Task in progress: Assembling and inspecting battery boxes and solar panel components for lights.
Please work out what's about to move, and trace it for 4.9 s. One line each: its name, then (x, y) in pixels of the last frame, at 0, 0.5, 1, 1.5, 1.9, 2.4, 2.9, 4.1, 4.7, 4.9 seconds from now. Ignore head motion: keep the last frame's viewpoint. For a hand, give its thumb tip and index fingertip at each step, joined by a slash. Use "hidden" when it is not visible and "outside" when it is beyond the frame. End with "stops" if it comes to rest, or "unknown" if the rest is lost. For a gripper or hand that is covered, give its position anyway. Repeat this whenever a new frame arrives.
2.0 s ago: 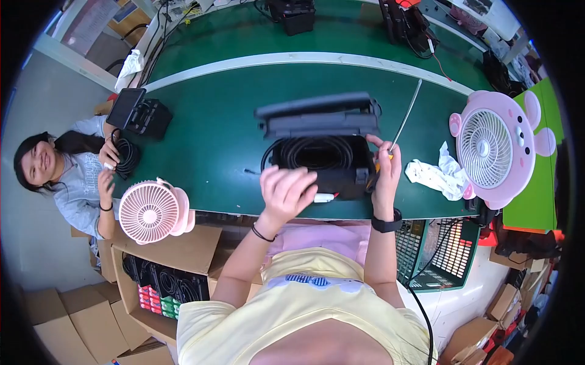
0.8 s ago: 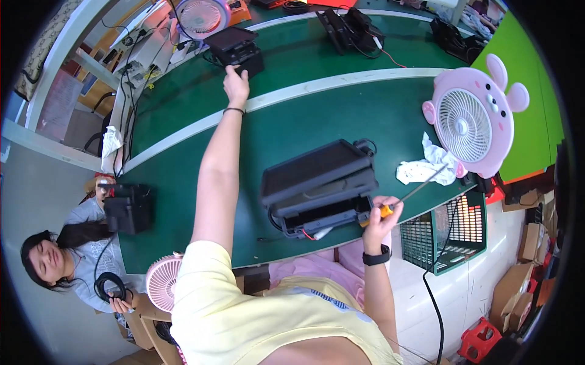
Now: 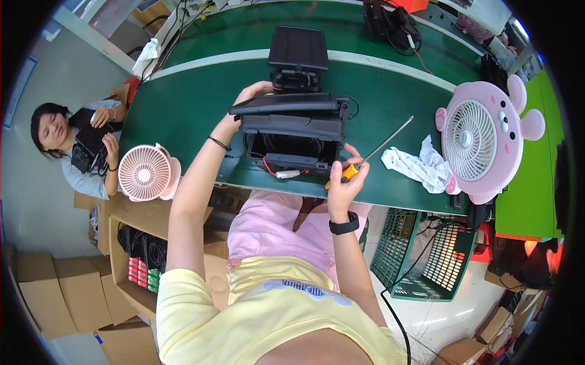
orange-handled long screwdriver: (362, 162) (366, 160) (359, 176) (357, 174) (355, 176) (356, 176) (353, 176) (349, 180) (363, 117) (369, 129)
black battery box with solar panel: (294, 135) (298, 137) (299, 135) (296, 138) (296, 141) (295, 139) (293, 135) (294, 140) (290, 154) (286, 157)
coiled black cable: (294, 146) (294, 146) (294, 146) (225, 128) (196, 120) stops
left hand: (271, 96)/(276, 88) (274, 147)/(261, 103) (262, 104)/(250, 86) (199, 128)/(184, 116) (249, 190)/(260, 190) (269, 187)/(283, 187) (243, 145)/(243, 140) (285, 179)/(292, 164) (276, 195)/(311, 191) (280, 200)/(308, 190)
right hand: (333, 161)/(350, 161) (343, 160)/(352, 161) (333, 180)/(344, 180) (332, 180)/(344, 178) (333, 179)/(344, 178) (333, 180)/(343, 179) (327, 179)/(340, 180) (318, 186)/(339, 187) (337, 126)/(354, 128) (335, 132)/(355, 136)

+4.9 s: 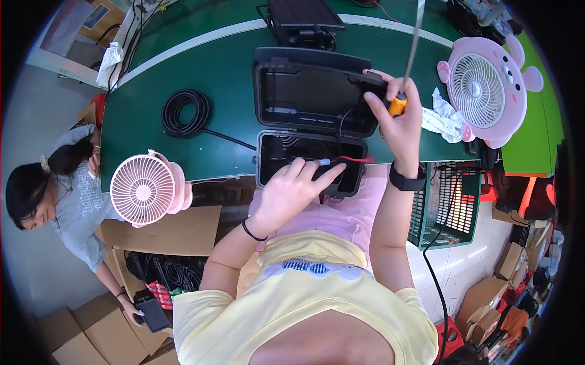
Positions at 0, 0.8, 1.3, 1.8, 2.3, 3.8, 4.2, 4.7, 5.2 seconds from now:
orange-handled long screwdriver: (403, 88) (400, 90) (393, 93) (380, 105) (374, 109) (387, 119) (377, 122) (359, 119) (359, 124)
black battery box with solar panel: (313, 130) (311, 110) (310, 110) (308, 111) (312, 110) (303, 116) (303, 120) (289, 125) (286, 128)
left hand: (310, 179)/(342, 161) (307, 170)/(296, 136) (297, 150)/(288, 111) (289, 137)/(257, 122) (291, 132)/(263, 95) (290, 139)/(271, 135) (289, 143)/(268, 138) (281, 152)/(256, 143) (249, 144)/(237, 136)
right hand: (367, 94)/(390, 96) (358, 100)/(381, 104) (357, 106)/(377, 110) (349, 117)/(367, 123) (340, 127)/(366, 128) (348, 119)/(369, 128) (343, 130)/(366, 130) (327, 126)/(352, 131) (320, 138)/(350, 137)

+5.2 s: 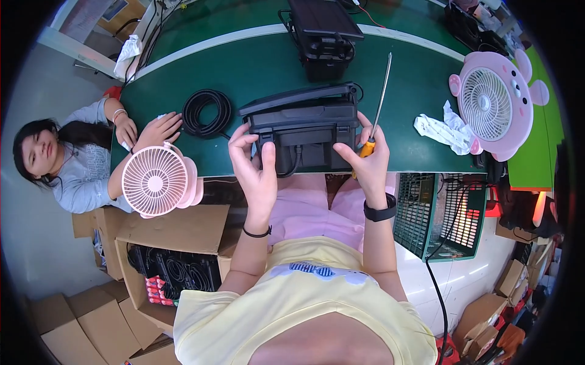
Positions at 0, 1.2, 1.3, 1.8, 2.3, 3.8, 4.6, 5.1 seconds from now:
orange-handled long screwdriver: (374, 130) (377, 132) (377, 130) (379, 128) (377, 128) (325, 169) (319, 185) (313, 190)
black battery box with solar panel: (303, 130) (308, 125) (308, 124) (310, 122) (309, 122) (271, 113) stops
left hand: (267, 143)/(256, 134) (280, 141)/(266, 138) (280, 138)/(262, 136) (288, 138)/(271, 119) (273, 126)/(260, 108) (248, 126)/(225, 107) (252, 129)/(234, 117) (255, 132)/(238, 122)
right hand: (336, 142)/(364, 143) (339, 142)/(369, 146) (339, 141)/(368, 145) (341, 137)/(366, 141) (340, 138)/(363, 138) (331, 182)/(330, 165) (322, 189)/(312, 175) (315, 196)/(311, 180)

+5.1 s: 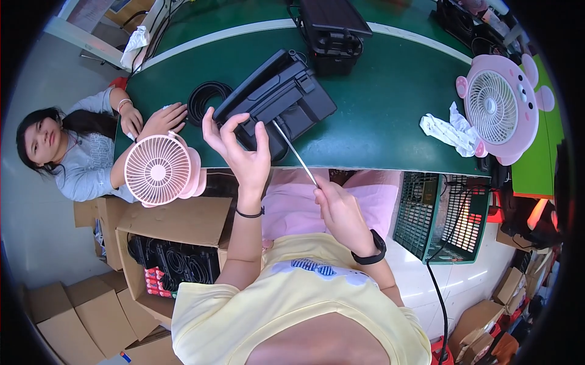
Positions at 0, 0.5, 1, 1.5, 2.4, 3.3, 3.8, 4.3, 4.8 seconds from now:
orange-handled long screwdriver: (316, 185) (321, 184) (442, 125) (361, 104) (305, 99) (475, 102) (364, 96) (351, 123) (421, 108)
black battery box with solar panel: (277, 103) (277, 101) (276, 104) (276, 102) (271, 107) (280, 122) (281, 133) (244, 95) (201, 67)
white cloth: (451, 130) (451, 130) (454, 130) (392, 113) (299, 139) (399, 128) (393, 109) (393, 109) (438, 92)
left hand: (260, 124)/(243, 114) (253, 120)/(234, 103) (274, 98)/(257, 64) (271, 83)/(256, 62) (245, 91)/(242, 75) (228, 126)/(228, 110) (250, 148)/(207, 124) (217, 100)/(192, 100) (184, 77)/(162, 88)
right hand: (318, 191)/(315, 175) (329, 183)/(313, 181) (426, 127)/(438, 131) (330, 110)/(351, 115) (294, 107)/(301, 106) (458, 96)/(463, 102) (326, 100)/(349, 106) (341, 133)/(355, 133) (421, 115)/(421, 112)

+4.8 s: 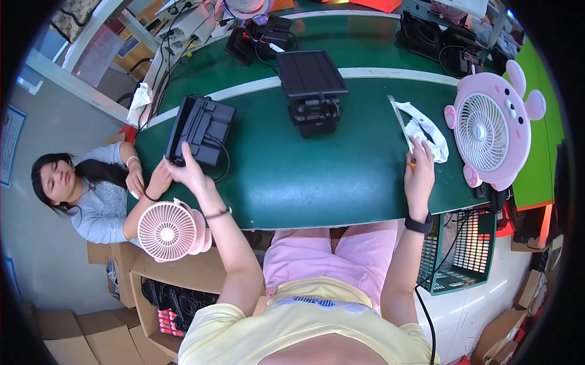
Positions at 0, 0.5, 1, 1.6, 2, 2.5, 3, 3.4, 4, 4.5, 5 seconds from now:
orange-handled long screwdriver: (409, 151) (396, 185) (402, 190) (402, 183) (398, 176) (394, 173) (375, 192) (376, 194) (378, 191) (380, 193) (378, 197)
black battery box with solar panel: (201, 130) (174, 140) stops
black battery box with solar panel: (313, 91) (330, 81) (375, 79) stops
black battery box with solar panel: (259, 39) (259, 39) (259, 39) (265, 62) (273, 108) (296, 185) (307, 180) (306, 177) (306, 178) (309, 176) (308, 174)
coiled black cable: hidden hidden hidden (258, 53) (258, 53) (258, 53) (258, 53) (231, 144) (220, 132) stops
left hand: (185, 144)/(167, 152) (308, 86)/(310, 77) (296, 72)/(286, 61) (235, 88)/(239, 103) (283, 108)/(272, 99) (316, 201)/(314, 182) (323, 196)/(330, 168) (223, 161)/(200, 155) (287, 233)/(277, 225) (275, 196)/(265, 166) (298, 205)/(295, 191)
right hand: (410, 159)/(410, 156) (378, 185)/(384, 187) (383, 189)/(390, 189) (384, 182)/(390, 184) (381, 175)/(387, 176) (378, 171)/(380, 167) (352, 201)/(366, 194) (357, 204)/(369, 196) (358, 202)/(370, 195) (360, 203)/(370, 195) (358, 210)/(369, 202)

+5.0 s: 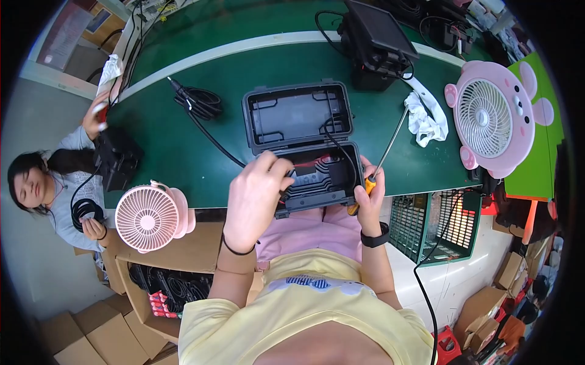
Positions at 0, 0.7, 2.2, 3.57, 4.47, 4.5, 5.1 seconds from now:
orange-handled long screwdriver: (376, 171) (377, 170) (403, 122) (405, 137) (400, 122) (400, 120) (387, 110)
black battery box with solar panel: (305, 148) (303, 148) (316, 161) (314, 181) (295, 150) (295, 149) (295, 139)
left hand: (291, 181)/(288, 165) (347, 214)/(353, 173) (326, 210)/(334, 205) (330, 209)/(333, 207) (338, 186)/(340, 177) (341, 185)/(344, 175) (298, 202)/(284, 183)
right hand: (355, 185)/(365, 175) (353, 185)/(364, 173) (371, 127)/(392, 131) (372, 138)/(395, 146) (362, 123)/(381, 130) (361, 123)/(380, 130) (351, 114)/(371, 121)

